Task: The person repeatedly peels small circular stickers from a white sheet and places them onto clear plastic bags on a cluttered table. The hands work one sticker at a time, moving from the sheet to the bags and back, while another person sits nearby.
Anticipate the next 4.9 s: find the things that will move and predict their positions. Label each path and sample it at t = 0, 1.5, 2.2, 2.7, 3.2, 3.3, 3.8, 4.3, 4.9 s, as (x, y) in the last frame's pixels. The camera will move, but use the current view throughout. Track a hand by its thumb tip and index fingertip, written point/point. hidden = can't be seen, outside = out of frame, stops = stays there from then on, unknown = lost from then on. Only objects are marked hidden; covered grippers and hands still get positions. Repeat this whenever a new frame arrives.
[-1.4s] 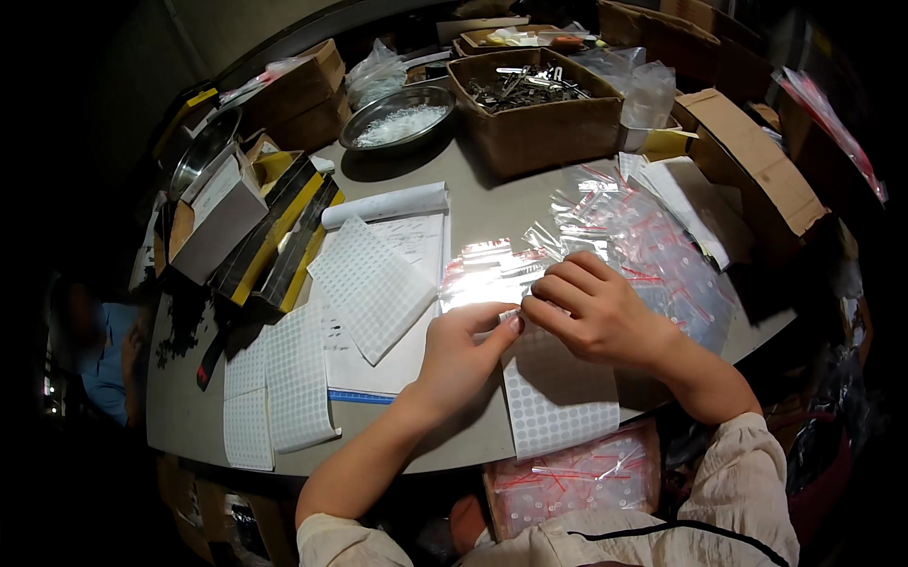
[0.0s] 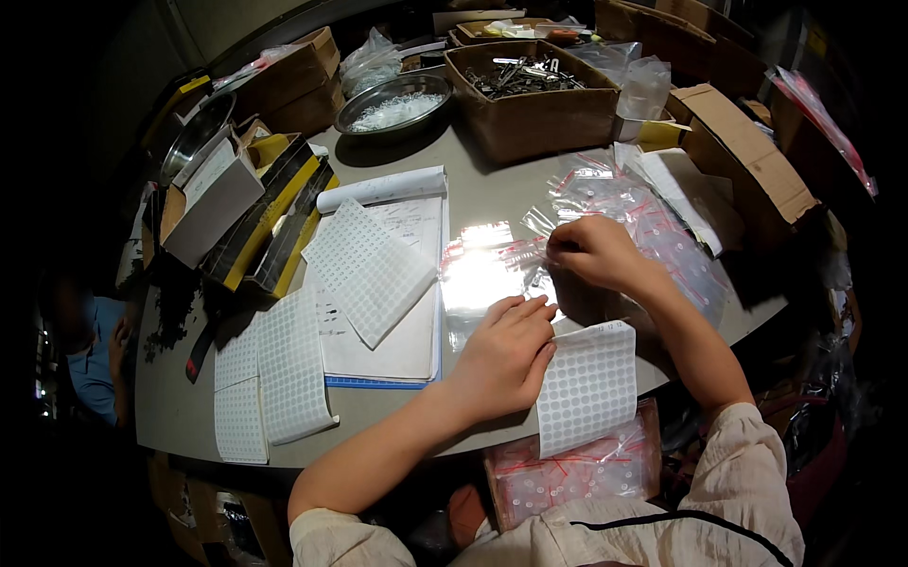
white sheet of round stickers: (586, 386) (583, 381) (591, 386) (586, 373) (585, 387) (587, 391) (588, 396) (595, 409) (583, 380)
clear zip bag with red strip: (533, 276) (601, 277) hidden hidden hidden hidden hidden hidden hidden
clear zip bag with red strip: hidden (548, 257) (542, 254) (597, 257) hidden hidden hidden hidden hidden
clear zip bag with red strip: hidden hidden hidden (546, 253) (549, 268) (550, 275) (562, 241) hidden hidden
left hand: (545, 352)/(545, 342) (529, 342)/(525, 334) (539, 362)/(543, 342) (540, 336)/(535, 320) (554, 346)/(547, 340) (556, 349)/(549, 343) (564, 360)/(558, 349) (572, 377)/(573, 364) (550, 334)/(541, 338)
right hand: (550, 258)/(555, 248) (569, 245)/(572, 247) (548, 277)/(544, 263) (598, 254)/(613, 222) (566, 285)/(567, 282) (562, 283)/(564, 280) (547, 257)/(551, 237) (536, 258)/(535, 257) (561, 274)/(552, 252)

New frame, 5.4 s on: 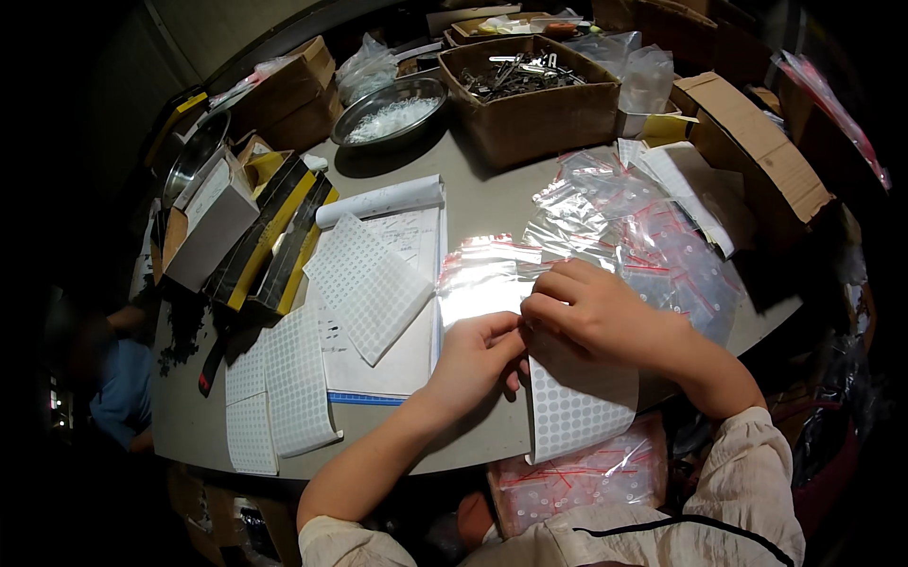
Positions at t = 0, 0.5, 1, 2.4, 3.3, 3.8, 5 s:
white sheet of round stickers: (582, 394) (578, 387) (566, 408) (525, 371) (510, 386) (541, 437) (541, 426)
clear zip bag with red strip: hidden hidden hidden hidden hidden (511, 294) (551, 295)
left hand: (528, 332)/(539, 340) (531, 337)/(534, 337) (531, 355)/(530, 334) (498, 299)/(495, 287) (499, 320)/(500, 306) (560, 382)/(555, 377) (545, 367)/(541, 360)
right hand: (555, 337)/(538, 313) (555, 293)/(551, 283) (548, 289)/(561, 270) (544, 313)/(550, 295) (543, 266)/(546, 262) (532, 301)/(537, 284) (561, 259)/(584, 266)

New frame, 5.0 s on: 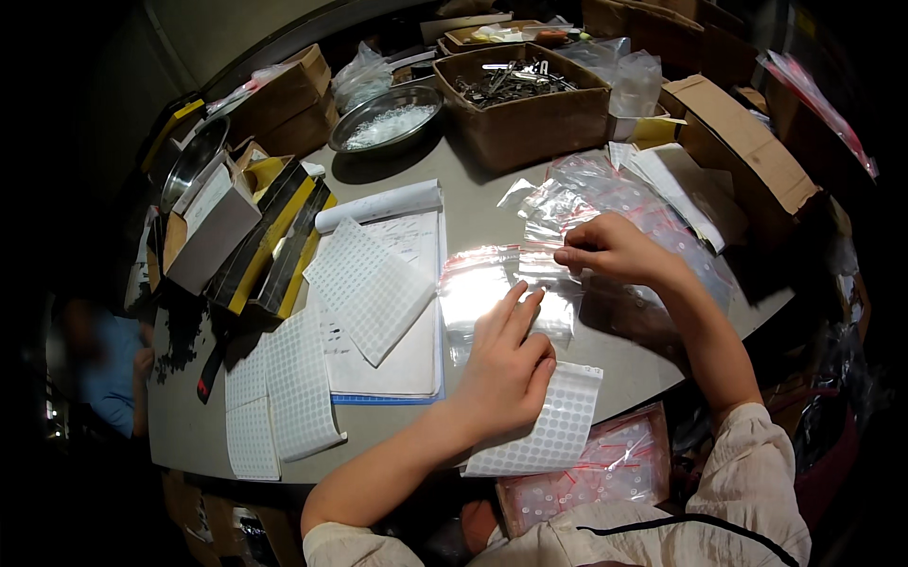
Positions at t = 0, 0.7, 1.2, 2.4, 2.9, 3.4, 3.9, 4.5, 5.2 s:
white sheet of round stickers: (543, 421) (549, 425) (549, 426) (553, 431) (531, 392) (525, 387) (550, 428) (552, 428) (544, 440)
clear zip bag with red strip: (549, 293) (541, 289) (541, 293) (554, 294) (545, 273) (545, 273) (545, 273) (558, 291) (577, 240)
left hand: (545, 363)/(541, 357) (548, 375)/(545, 364) (547, 379)/(547, 365) (554, 378)/(559, 359) (520, 334)/(520, 316) (502, 319)/(501, 309) (552, 377)/(549, 365) (552, 378)/(548, 364) (546, 391)/(563, 360)
right hand: (558, 258)/(580, 265) (535, 281)/(562, 285) (547, 251)/(567, 253) (572, 256)/(595, 231) (572, 330)/(564, 315) (559, 317)/(547, 306) (548, 295)/(556, 284) (558, 274)/(580, 266) (582, 241)/(577, 230)

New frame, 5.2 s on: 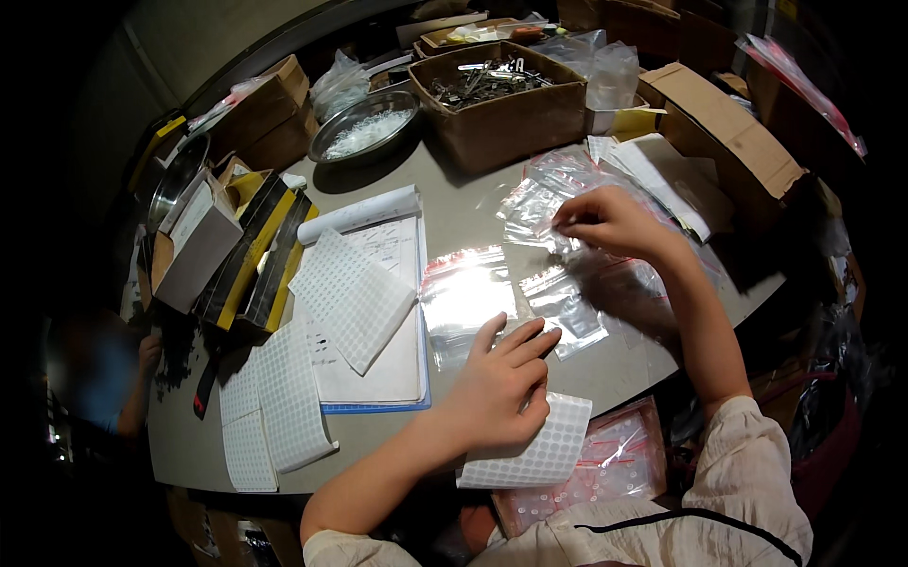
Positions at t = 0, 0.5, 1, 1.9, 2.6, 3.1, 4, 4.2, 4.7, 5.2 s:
white sheet of round stickers: (533, 441) (536, 438) (537, 438) (535, 437) (535, 431) (520, 420) (521, 382) (511, 377) (510, 383) (515, 386)
clear zip bag with red strip: (563, 309) (553, 317) (556, 317) (559, 325) (546, 268) hidden hidden hidden hidden hidden
left hand: (534, 391)/(548, 360) (534, 390)/(541, 361) (535, 388)/(544, 357) (533, 385)/(531, 374) (526, 385)/(530, 369) (513, 366)/(507, 359) (490, 322)/(483, 308) (488, 328)/(476, 299) (499, 333)/(475, 278) (487, 333)/(482, 294)
right hand: (563, 238)/(558, 228) (549, 313)/(542, 293) (534, 311)/(551, 280) (541, 335)/(559, 310) (562, 275)/(532, 248) (551, 271)/(513, 257) (514, 307)/(508, 306) (521, 321)/(500, 284) (521, 323)/(494, 287) (520, 326)/(502, 293)

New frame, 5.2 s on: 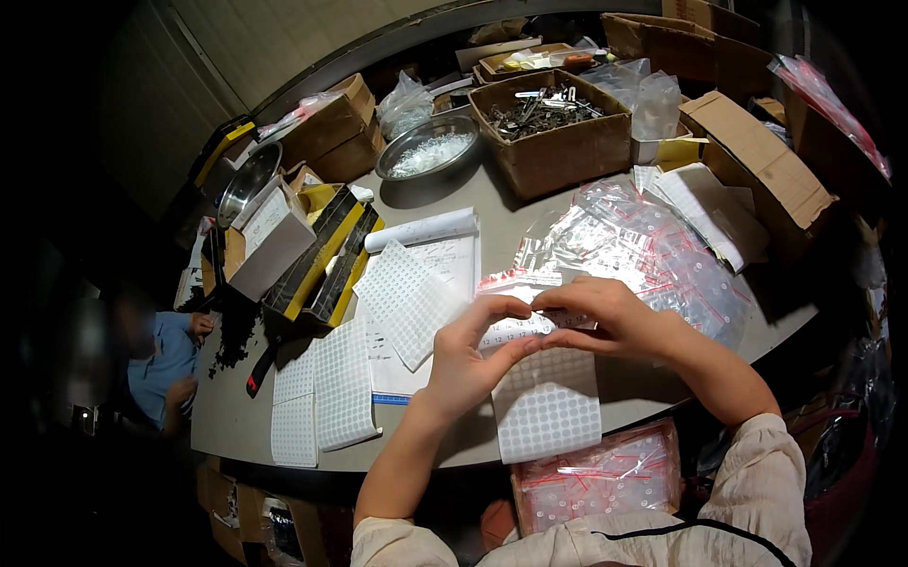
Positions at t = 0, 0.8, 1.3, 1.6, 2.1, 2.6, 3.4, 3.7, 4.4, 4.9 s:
white sheet of round stickers: (545, 393) (543, 386) (538, 391) (540, 393) (537, 391) (494, 388) (547, 398) (548, 397) (558, 438) (565, 437)
left hand: (525, 343)/(523, 309) (508, 323)/(506, 310) (516, 332)/(514, 320) (518, 338)/(518, 324) (517, 326)/(515, 319) (470, 316)/(476, 314) (523, 339)/(519, 348) (514, 334)/(511, 340) (554, 380)/(548, 375) (562, 385)/(559, 381)
right hand: (556, 340)/(541, 309) (554, 325)/(558, 310) (557, 324)/(554, 307) (556, 328)/(559, 312) (568, 333)/(556, 319) (582, 348)/(585, 335) (557, 333)/(552, 322) (559, 341)/(547, 336) (553, 306)/(556, 293) (550, 299)/(547, 286)

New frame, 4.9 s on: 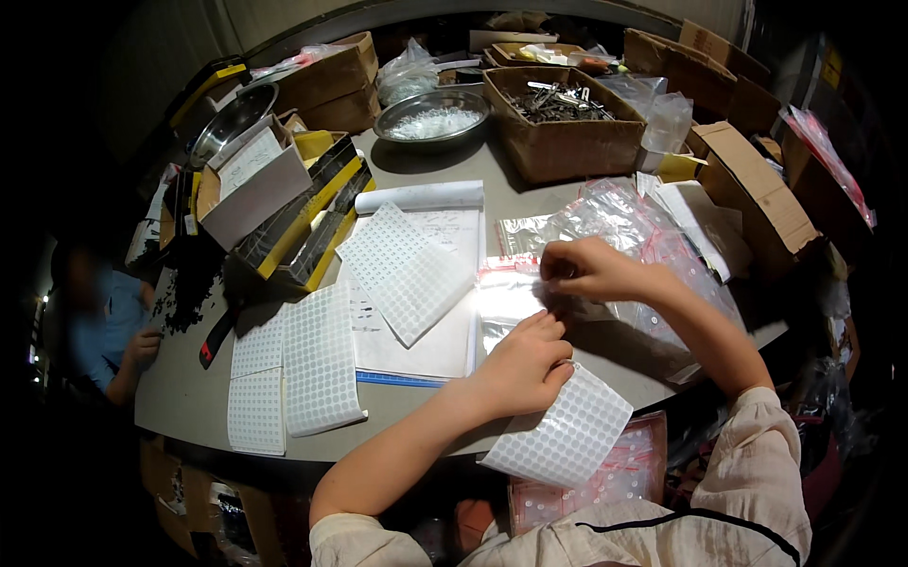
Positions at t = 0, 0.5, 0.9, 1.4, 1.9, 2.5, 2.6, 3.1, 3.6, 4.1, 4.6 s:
white sheet of round stickers: (562, 425) (565, 421) (561, 419) (572, 427) (566, 432) (579, 398) (579, 399) (584, 436) (584, 437) (583, 437) (585, 410)
clear zip bag with red strip: (536, 293) (562, 292) (557, 290) (575, 309) (592, 264) hidden hidden hidden hidden hidden hidden
clear zip bag with red strip: hidden hidden hidden hidden (554, 306) (550, 308) (550, 308) (550, 308) (546, 311) (588, 266) (596, 267)
left hand: (562, 372)/(556, 368) (565, 366)/(559, 357) (559, 363)/(551, 353) (576, 385)/(566, 375) (568, 378)/(561, 368) (567, 343)/(565, 344) (567, 340)/(564, 344) (582, 382)/(567, 383) (583, 382)/(572, 379) (579, 376)/(573, 368) (572, 355)/(572, 356)
right hand: (552, 285)/(550, 272) (578, 292)/(596, 261) (562, 275)/(581, 257) (578, 292)/(565, 279) (619, 271)/(592, 238) (598, 351)/(588, 331) (598, 348)/(592, 332) (570, 323)/(549, 307) (545, 301)/(552, 279) (621, 285)/(588, 251) (593, 362)/(585, 337)

